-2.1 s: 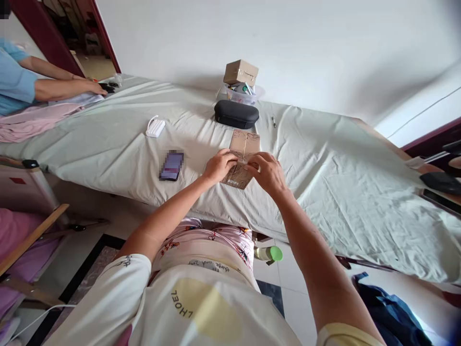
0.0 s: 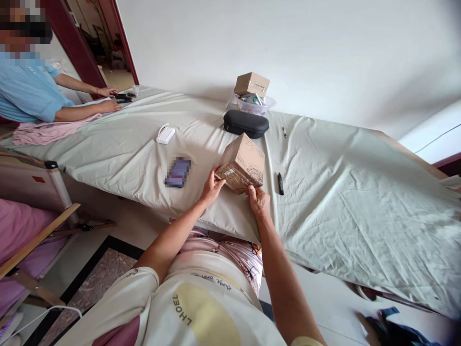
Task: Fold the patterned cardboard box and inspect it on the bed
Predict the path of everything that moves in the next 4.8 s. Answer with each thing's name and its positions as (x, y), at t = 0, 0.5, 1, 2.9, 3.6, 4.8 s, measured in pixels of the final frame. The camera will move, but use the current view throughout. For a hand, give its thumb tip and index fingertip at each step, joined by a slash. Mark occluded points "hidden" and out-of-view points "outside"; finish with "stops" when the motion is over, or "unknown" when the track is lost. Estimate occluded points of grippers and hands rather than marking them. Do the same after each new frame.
left hand: (225, 177)/(219, 164) (222, 175)/(215, 165) (236, 191)/(222, 163) (227, 178)/(217, 169) (219, 180)/(216, 176) (222, 175)/(213, 162)
right hand: (249, 184)/(249, 190) (255, 185)/(253, 181) (236, 190)/(234, 184) unknown

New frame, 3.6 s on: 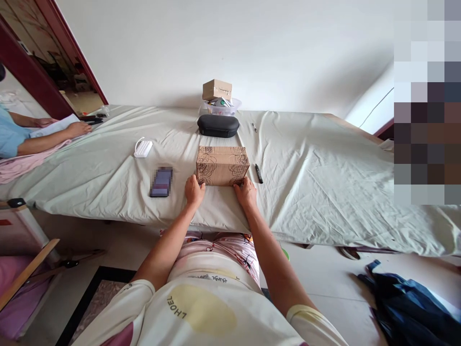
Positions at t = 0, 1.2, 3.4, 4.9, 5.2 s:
left hand: (202, 182)/(199, 179) (203, 177)/(193, 166) (214, 184)/(201, 173) (204, 180)/(198, 177) (205, 186)/(199, 178)

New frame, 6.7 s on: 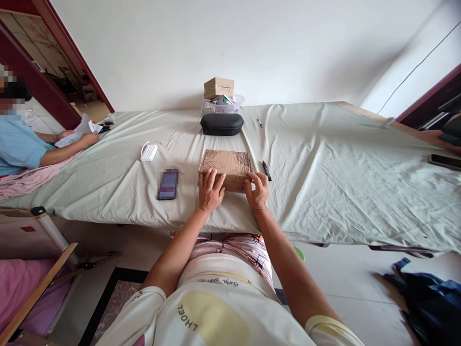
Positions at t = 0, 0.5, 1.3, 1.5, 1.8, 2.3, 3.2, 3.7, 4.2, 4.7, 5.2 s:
left hand: (223, 188)/(224, 174) (228, 192)/(220, 174) (223, 188)/(210, 168) (224, 188)/(211, 168) (224, 188)/(211, 169) (215, 183)/(208, 169) (220, 186)/(212, 170) (225, 187)/(203, 168) unknown
right hand: (248, 180)/(246, 173) (232, 187)/(228, 179) (242, 179)/(247, 168) (242, 180)/(246, 170) (243, 180)/(247, 171) (235, 183)/(238, 185) (222, 184)/(222, 169) (226, 184)/(226, 168) (214, 180)/(214, 170) (247, 171)/(252, 157) (246, 173)/(248, 168)

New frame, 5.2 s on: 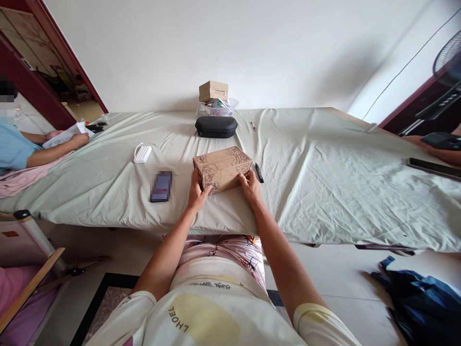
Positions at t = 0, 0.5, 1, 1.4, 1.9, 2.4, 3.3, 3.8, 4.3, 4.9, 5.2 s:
patterned cardboard box: (223, 169) (220, 168) (221, 165) (214, 172) (216, 171) (220, 170) (215, 168) (213, 165) (222, 165) (233, 172) (224, 171)
right hand: (239, 174)/(241, 169) (236, 176)/(241, 168) (248, 174)/(247, 166) (231, 186)/(227, 177) (241, 176)/(242, 170) (243, 176)/(242, 170) (222, 195)/(224, 195) (221, 194)/(216, 190) (229, 188)/(232, 172) (250, 176)/(262, 163) (241, 179)/(248, 167)

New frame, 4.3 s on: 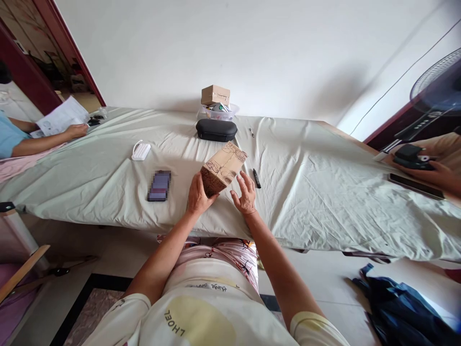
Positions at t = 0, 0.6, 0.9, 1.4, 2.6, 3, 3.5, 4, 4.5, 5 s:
patterned cardboard box: (223, 168) (232, 175) (224, 174) (223, 170) (224, 168) (223, 172) (222, 169) (219, 169) stops
left hand: (219, 193)/(199, 173) (215, 196)/(204, 173) (204, 183)/(202, 173) (198, 182)/(197, 176) (201, 184)/(196, 176) (202, 186)/(196, 176) (212, 188)/(198, 179) (209, 184)/(193, 177) (198, 182)/(194, 180) (201, 188)/(194, 180)
right hand: (228, 191)/(232, 175) (249, 181)/(260, 169) (240, 183)/(247, 172) (250, 181)/(251, 174) (250, 184)/(255, 173) (238, 186)/(244, 174) (229, 188)/(244, 173) (231, 185)/(243, 173) (240, 183)/(244, 179) (231, 191)/(238, 181)

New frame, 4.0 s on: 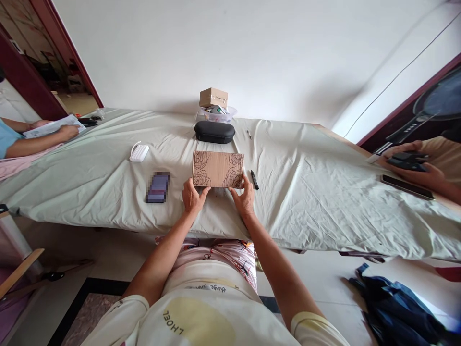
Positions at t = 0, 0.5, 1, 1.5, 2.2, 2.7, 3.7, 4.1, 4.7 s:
left hand: (208, 186)/(192, 178) (197, 184)/(193, 181) (199, 189)/(193, 181) (200, 184)/(191, 177) (206, 186)/(192, 176) (195, 183)/(189, 177) (200, 183)/(189, 175) (209, 188)/(195, 173) (206, 187)/(204, 177)
right hand: (230, 186)/(242, 174) (239, 184)/(242, 180) (230, 192)/(236, 182) (236, 186)/(241, 177) (234, 187)/(245, 177) (236, 187)/(243, 176) (232, 188)/(235, 187) (216, 201)/(214, 196) (225, 191)/(225, 185)

